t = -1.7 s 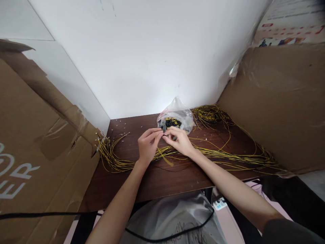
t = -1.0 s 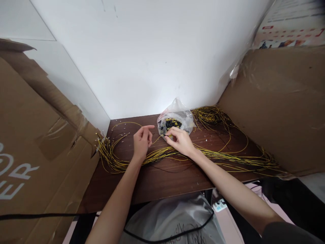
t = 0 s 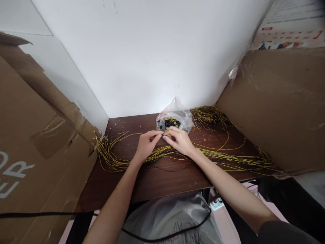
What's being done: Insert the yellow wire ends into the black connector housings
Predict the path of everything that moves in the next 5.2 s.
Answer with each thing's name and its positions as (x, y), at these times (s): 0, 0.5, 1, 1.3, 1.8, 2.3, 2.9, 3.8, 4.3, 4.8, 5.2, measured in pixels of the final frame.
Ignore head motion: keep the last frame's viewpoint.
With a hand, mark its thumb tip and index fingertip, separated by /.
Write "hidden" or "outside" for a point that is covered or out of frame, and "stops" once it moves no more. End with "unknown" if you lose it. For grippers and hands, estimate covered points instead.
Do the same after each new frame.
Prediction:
thin yellow wire: (157, 134) (150, 128) (155, 128) (155, 131) (156, 131) (151, 129) (146, 124) (147, 131) (144, 130) stops
left hand: (162, 136)/(164, 133) (140, 128)/(139, 128) (163, 135)/(163, 135) (155, 130)/(155, 133) (160, 132)/(159, 134) (145, 125)/(145, 130) (134, 123)/(135, 126) (156, 130)/(155, 131) (163, 136)/(162, 135) stops

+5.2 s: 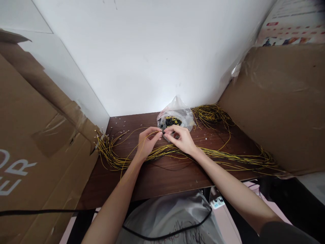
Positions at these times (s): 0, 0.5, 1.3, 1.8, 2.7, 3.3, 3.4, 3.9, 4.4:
thin yellow wire: (144, 128) (144, 128) (144, 128) (145, 128) (137, 129) (134, 132) (134, 132) (136, 130) (137, 130)
small black connector housing: (163, 132) (164, 133) (163, 133) (163, 132) (159, 131) (154, 130) (154, 131) (154, 130) (156, 131)
left hand: (163, 133)/(162, 132) (163, 134)/(163, 132) (163, 134)/(164, 134) (163, 134)/(163, 132) (158, 129)/(157, 130) (152, 127)/(150, 129) (153, 127)/(151, 129) (158, 131)/(154, 128) (159, 132)/(157, 130)
right hand: (166, 135)/(164, 133) (166, 133)/(165, 133) (167, 135)/(165, 136) (166, 136)/(164, 134) (171, 129)/(171, 127) (171, 134)/(168, 130) (171, 135)/(168, 131) (171, 134)/(169, 135) (172, 131)/(169, 131)

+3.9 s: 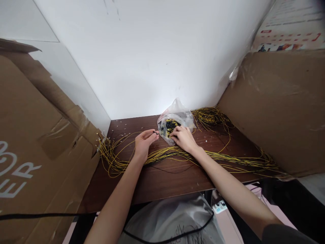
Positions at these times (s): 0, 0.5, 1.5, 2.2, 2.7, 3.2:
small black connector housing: (155, 132) (157, 134) (163, 135) stops
small yellow connector piece: hidden (170, 133) (164, 134) stops
left hand: (159, 134)/(156, 131) (160, 135)/(158, 132) (165, 138)/(163, 134) stops
right hand: (172, 137)/(170, 137) (172, 134)/(170, 134) (166, 136)/(165, 134) stops

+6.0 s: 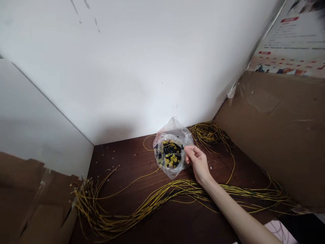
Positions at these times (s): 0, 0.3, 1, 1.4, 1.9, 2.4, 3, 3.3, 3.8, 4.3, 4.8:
thin yellow wire: (158, 168) (160, 164) (160, 163) (163, 151) (164, 157) (156, 161) (138, 177) (137, 176) (137, 174) (137, 175) (139, 175)
small black connector housing: (183, 148) (180, 148) (174, 157) (182, 155) (179, 162) (178, 162) (161, 162) (160, 162) (159, 162) (160, 161) (164, 163)
small yellow connector piece: hidden hidden hidden hidden (179, 162) (178, 162) (162, 162) (161, 162) (160, 162) (161, 161) (165, 164)
right hand: (186, 149)/(185, 151) (181, 150)/(181, 150) (176, 157)/(175, 157) (183, 157)/(182, 157) (181, 162)/(181, 161) (179, 163)/(178, 162) (174, 151)/(170, 151) (171, 160)/(168, 155) (173, 158)/(172, 159) (178, 160)/(172, 163) (170, 169)/(167, 165)

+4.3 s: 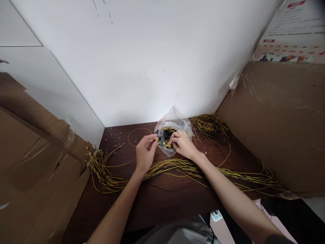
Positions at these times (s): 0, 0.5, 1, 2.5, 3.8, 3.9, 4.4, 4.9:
thin yellow wire: (136, 146) (138, 147) (138, 147) (139, 149) (141, 152) (141, 152) (140, 150) (147, 153)
small black connector housing: (156, 139) (159, 140) (159, 140) (161, 141) (163, 143) (162, 143) (163, 144) (165, 139)
small yellow connector piece: (157, 139) (160, 141) (160, 140) (161, 142) (163, 143) (162, 144) (163, 145) (165, 141)
small black connector cap: hidden hidden (168, 138) (163, 141) (164, 142) (164, 142) (164, 144) (165, 139)
left hand: (158, 142)/(157, 137) (160, 144)/(161, 138) (160, 144)/(160, 138) (163, 145)/(159, 137) (166, 148)/(163, 136) (165, 148)/(165, 138) (165, 148)/(167, 145) (123, 148)/(124, 140)
right hand: (173, 142)/(168, 145) (166, 149)/(163, 145) (169, 140)/(167, 138) (163, 144)/(162, 141) (165, 143)/(162, 141) (165, 142)/(162, 141) (163, 144)/(161, 144) (165, 141)/(164, 139)

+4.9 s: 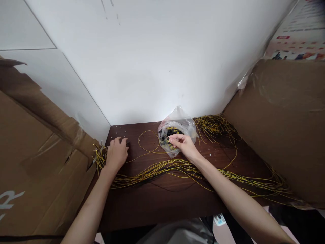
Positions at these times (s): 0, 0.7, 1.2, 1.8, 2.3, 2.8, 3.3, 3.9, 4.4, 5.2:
small black connector housing: (168, 139) (164, 148) (163, 150) (163, 151) (162, 152) (162, 152) (161, 153) stops
left hand: (128, 145)/(128, 138) (132, 143)/(131, 143) (141, 141)/(142, 141) (135, 136)/(136, 138) (115, 135)/(117, 130) (116, 136)/(121, 129) (115, 140)/(118, 135) (115, 141)/(118, 139) (122, 136)/(128, 132) (121, 133)/(126, 128)
right hand: (168, 140)/(168, 139) (164, 150)/(163, 149) (164, 151)/(162, 152) (164, 153)/(162, 153) (164, 153)/(162, 153) (164, 154)/(162, 154) (163, 154)/(161, 154) stops

